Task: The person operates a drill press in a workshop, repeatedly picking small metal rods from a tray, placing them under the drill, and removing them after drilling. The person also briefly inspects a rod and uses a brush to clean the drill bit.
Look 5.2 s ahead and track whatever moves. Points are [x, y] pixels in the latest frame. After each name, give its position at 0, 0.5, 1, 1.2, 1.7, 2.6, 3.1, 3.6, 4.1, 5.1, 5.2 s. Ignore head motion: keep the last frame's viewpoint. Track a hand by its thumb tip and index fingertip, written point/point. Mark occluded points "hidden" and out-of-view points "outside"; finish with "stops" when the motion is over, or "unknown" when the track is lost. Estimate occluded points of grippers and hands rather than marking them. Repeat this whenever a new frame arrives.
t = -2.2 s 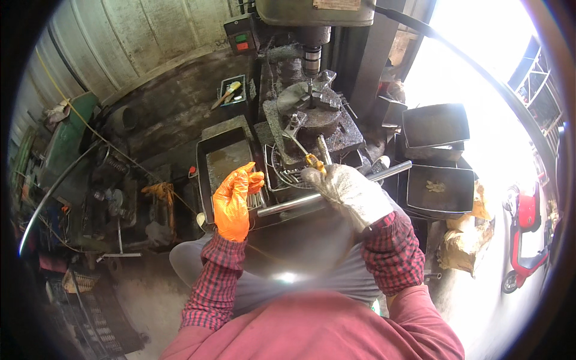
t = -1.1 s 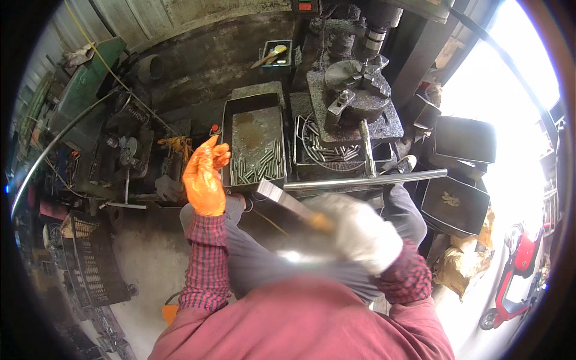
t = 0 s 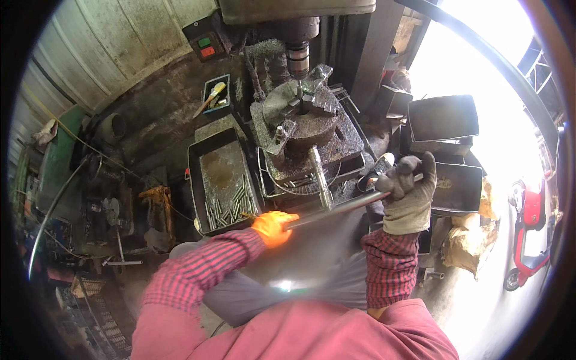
small steel rod: [301, 105] [301, 97] [300, 91] [300, 94] [262, 89] [294, 97] [294, 95] [301, 95] [302, 92] [303, 106] [303, 106]
left hand: [292, 230]/[299, 216] [297, 100]/[285, 91] [301, 97]/[295, 97] [300, 96]/[296, 96] [253, 80]/[257, 84] [290, 99]/[287, 101] [294, 90]/[292, 90] [300, 98]/[298, 95] [303, 95]/[300, 94] [247, 93]/[240, 83] [207, 101]/[190, 90]
right hand: [430, 153]/[408, 168] [417, 155]/[381, 153] [315, 221]/[331, 188] [300, 233]/[299, 202] [371, 252]/[367, 234] [372, 258]/[371, 241] [352, 264]/[349, 243] [359, 203]/[359, 179] [338, 239]/[353, 183] [383, 171]/[393, 182] [384, 174]/[393, 187]

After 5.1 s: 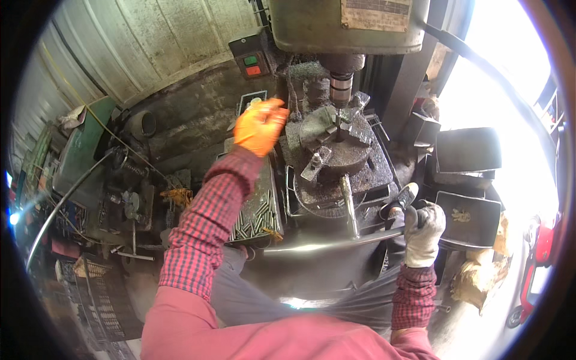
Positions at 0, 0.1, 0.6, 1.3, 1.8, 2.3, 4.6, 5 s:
small wooden-handled brush: [248, 114] [248, 114] [283, 117] [244, 103] [245, 113] stops
long curved drill press feed lever: [513, 94] [513, 94] [513, 94] [513, 94] [513, 94] hidden hidden [498, 166]
left hand: [284, 113]/[279, 102] [243, 115]/[227, 102] [257, 122]/[263, 121] [233, 110]/[232, 110] [225, 130]/[209, 130] [233, 169]/[233, 164] [263, 194]/[258, 193] [254, 181]/[252, 179]
right hand: [409, 205]/[417, 216] [409, 208]/[416, 221] [408, 207]/[416, 221] [408, 207]/[415, 220] [488, 213]/[479, 193] unknown

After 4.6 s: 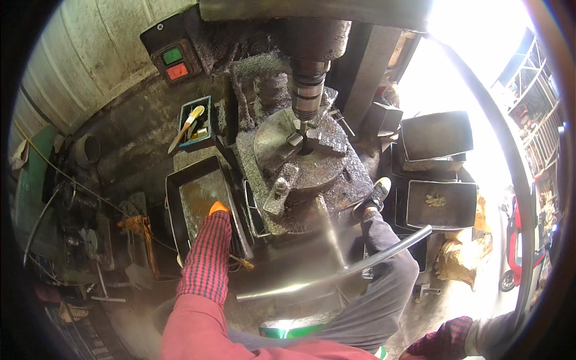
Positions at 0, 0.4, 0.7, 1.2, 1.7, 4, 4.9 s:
long curved drill press feed lever: hidden [498, 163] [498, 181] [513, 199] [523, 199] hidden [543, 114]
small steel rod: hidden [213, 208] [168, 210] [168, 208] [177, 205] [260, 248] [254, 244]
left hand: [223, 210]/[217, 209] [210, 200]/[208, 197] [160, 207]/[163, 203] [168, 205]/[169, 198] [173, 201]/[182, 196] [265, 256]/[266, 247] [260, 249]/[263, 249]

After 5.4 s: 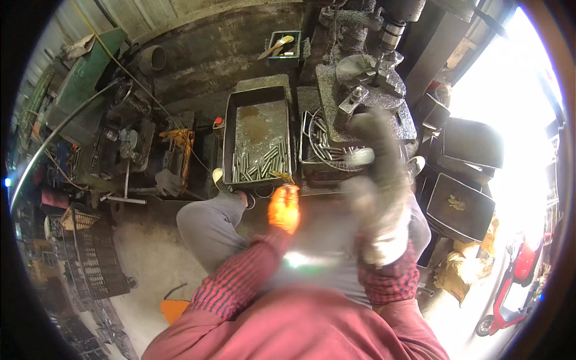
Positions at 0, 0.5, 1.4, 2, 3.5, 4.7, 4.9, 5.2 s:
long steel T-handle chuck key: [359, 158] [381, 188] stops
small steel rod: hidden hidden hidden hidden [328, 223] [290, 238] [308, 244] [309, 246]
small steel rod: [274, 147] [232, 134] [224, 99] [226, 110] [253, 101] [287, 218] [300, 224] [305, 224]
left hand: [290, 187]/[294, 188] [231, 134]/[231, 122] [221, 102]/[222, 93] [221, 109]/[224, 101] [250, 99]/[252, 93] [293, 225]/[293, 218] [300, 230]/[302, 222] [303, 229]/[307, 220]
right hand: [348, 186]/[368, 129] [403, 180]/[425, 153] [317, 194]/[326, 175] [346, 126]/[351, 126] [331, 219]/[324, 225] [293, 248]/[289, 236] [286, 251]/[283, 241] [290, 248]/[284, 237]

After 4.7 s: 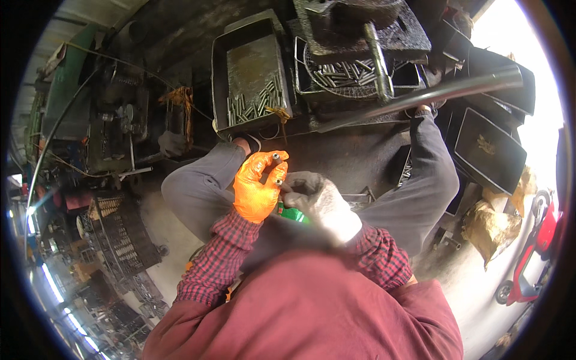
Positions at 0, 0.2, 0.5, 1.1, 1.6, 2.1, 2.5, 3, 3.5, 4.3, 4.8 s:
yellow air blow gun with metal nozzle: [280, 112] [280, 112] [280, 112] [280, 112] [280, 112] [280, 112] [280, 112] [280, 112] [280, 112] [284, 108] [327, 149]
small steel rod: [280, 183] [304, 189] [306, 191] [305, 191] [305, 195] [306, 191] [302, 189] [301, 186] [257, 178] [189, 165] [177, 177]
small steel rod: [275, 158] [292, 165] [298, 164] [297, 165] [301, 170] [298, 168] [294, 171] [294, 171] [289, 176] [194, 158] [177, 170]
left hand: [283, 167]/[282, 158] [294, 171]/[294, 161] [297, 170]/[299, 159] [296, 168]/[300, 158] [300, 171]/[306, 159] [298, 169]/[303, 157] [295, 171]/[298, 160] [296, 173]/[299, 161] [291, 184]/[294, 176] [198, 162]/[195, 150] [176, 181]/[169, 162]
right hand: [284, 194]/[281, 180] [279, 198]/[277, 187] [283, 195]/[278, 182] [282, 196]/[276, 181] [281, 199]/[276, 178] [283, 195]/[278, 184] [282, 202]/[277, 189] [280, 200]/[280, 193] [281, 199]/[285, 191] [280, 111]/[291, 105] [316, 144]/[307, 95]

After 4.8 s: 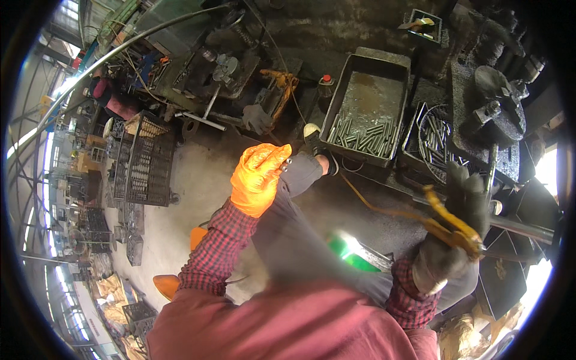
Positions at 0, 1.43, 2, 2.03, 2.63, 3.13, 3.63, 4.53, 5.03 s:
yellow air blow gun with metal nozzle: [457, 234] [378, 241] [378, 241] [379, 241] [384, 239] [384, 237] [391, 243] [393, 236] [393, 234]
small steel rod: [284, 167] [278, 179] [285, 176] [286, 175] [297, 176] [299, 178] [299, 146] [313, 152] [313, 153]
small steel rod: [288, 161] [281, 171] [289, 168] [291, 167] [300, 169] [303, 169] [306, 145] [317, 147] [317, 148]
left hand: [276, 168]/[287, 150] [266, 177]/[284, 158] [276, 175]/[291, 154] [278, 174]/[293, 154] [285, 173]/[302, 156] [284, 174]/[308, 154] [295, 135]/[307, 133] [302, 136]/[317, 135] [302, 136]/[315, 135]
right hand: [448, 225]/[454, 185] [364, 248]/[371, 229] [364, 247]/[370, 227] [364, 246]/[371, 226] [368, 243]/[376, 225] [367, 243]/[375, 225] [374, 247]/[381, 228] [376, 240]/[382, 226] [377, 237]/[384, 222]

